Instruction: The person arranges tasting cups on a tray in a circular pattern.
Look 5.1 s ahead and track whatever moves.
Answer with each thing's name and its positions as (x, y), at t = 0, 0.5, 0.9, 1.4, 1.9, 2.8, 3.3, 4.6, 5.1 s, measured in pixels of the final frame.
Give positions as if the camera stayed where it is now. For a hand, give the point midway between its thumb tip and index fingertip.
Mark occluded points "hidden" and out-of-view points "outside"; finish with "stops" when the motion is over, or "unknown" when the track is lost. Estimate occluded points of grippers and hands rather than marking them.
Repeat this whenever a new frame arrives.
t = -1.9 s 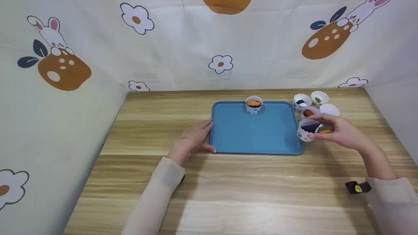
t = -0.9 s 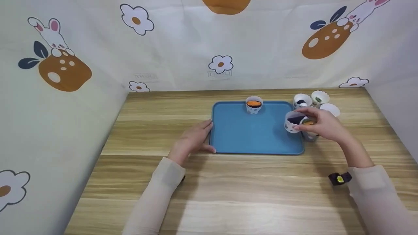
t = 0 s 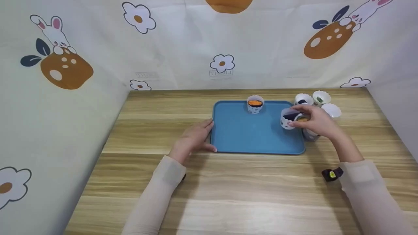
paper cup with seaweed hand roll: (291, 119) (288, 118) (285, 117) (281, 116) (278, 115) (274, 113) stops
right hand: (287, 119) (284, 117) (282, 116) (277, 115) (274, 114) (271, 113) (269, 112) (268, 112) (272, 113)

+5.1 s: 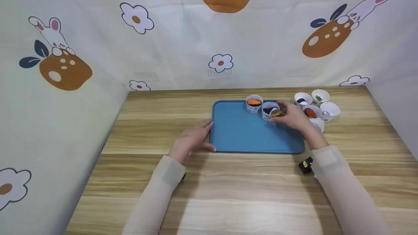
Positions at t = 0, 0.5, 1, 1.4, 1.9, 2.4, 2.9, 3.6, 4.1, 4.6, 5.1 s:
right hand: (271, 112) (274, 113) (280, 114) (285, 114) (291, 114) (304, 114) (313, 115) (317, 120) (317, 124) (313, 128) (309, 129)

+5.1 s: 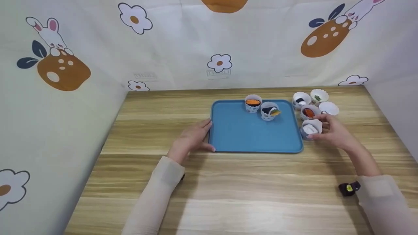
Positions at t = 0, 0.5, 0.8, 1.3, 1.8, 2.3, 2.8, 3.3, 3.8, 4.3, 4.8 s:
paper cup with white sushi: (311, 130) (311, 130) (312, 130) (312, 129) (310, 127) (306, 126) (301, 126) (297, 125) (292, 125) (287, 125) (283, 125)
right hand: (308, 129) (308, 130) (308, 130) (310, 128) (307, 126) (303, 125) (299, 125) (295, 125) (289, 125) (286, 125) (282, 124)

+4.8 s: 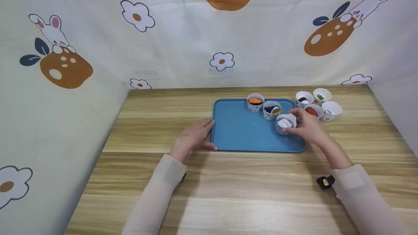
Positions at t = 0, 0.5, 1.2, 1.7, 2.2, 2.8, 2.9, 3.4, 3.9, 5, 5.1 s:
right hand: (284, 123) (281, 123) (280, 123) (279, 123) (283, 122) (290, 120) (292, 119) (300, 115) (312, 107) (330, 104) (330, 104)

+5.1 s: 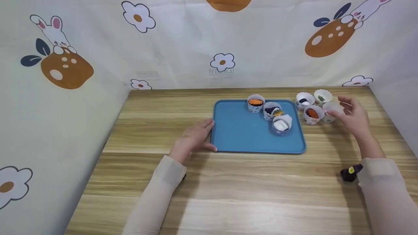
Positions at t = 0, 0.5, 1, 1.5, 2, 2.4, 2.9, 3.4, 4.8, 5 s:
paper cup with small sushi roll: (332, 112) (332, 112) (331, 112) (332, 112) (335, 113) (337, 114) (339, 114) (335, 115) (311, 119) (308, 119)
right hand: (331, 105) (331, 106) (330, 109) (330, 111) (335, 112) (335, 113) (337, 114) (333, 115) (309, 119) (306, 119)

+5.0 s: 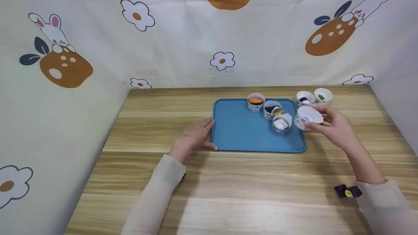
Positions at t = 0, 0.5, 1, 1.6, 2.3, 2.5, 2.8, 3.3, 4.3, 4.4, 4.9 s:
paper cup with small sushi roll: (308, 117) (300, 119) (290, 122) (282, 126) (278, 132) (278, 133) (277, 136) stops
right hand: (306, 117) (298, 119) (287, 122) (279, 126) (274, 132) (274, 133) (275, 136) (273, 140) (274, 137) (275, 137) (278, 135)

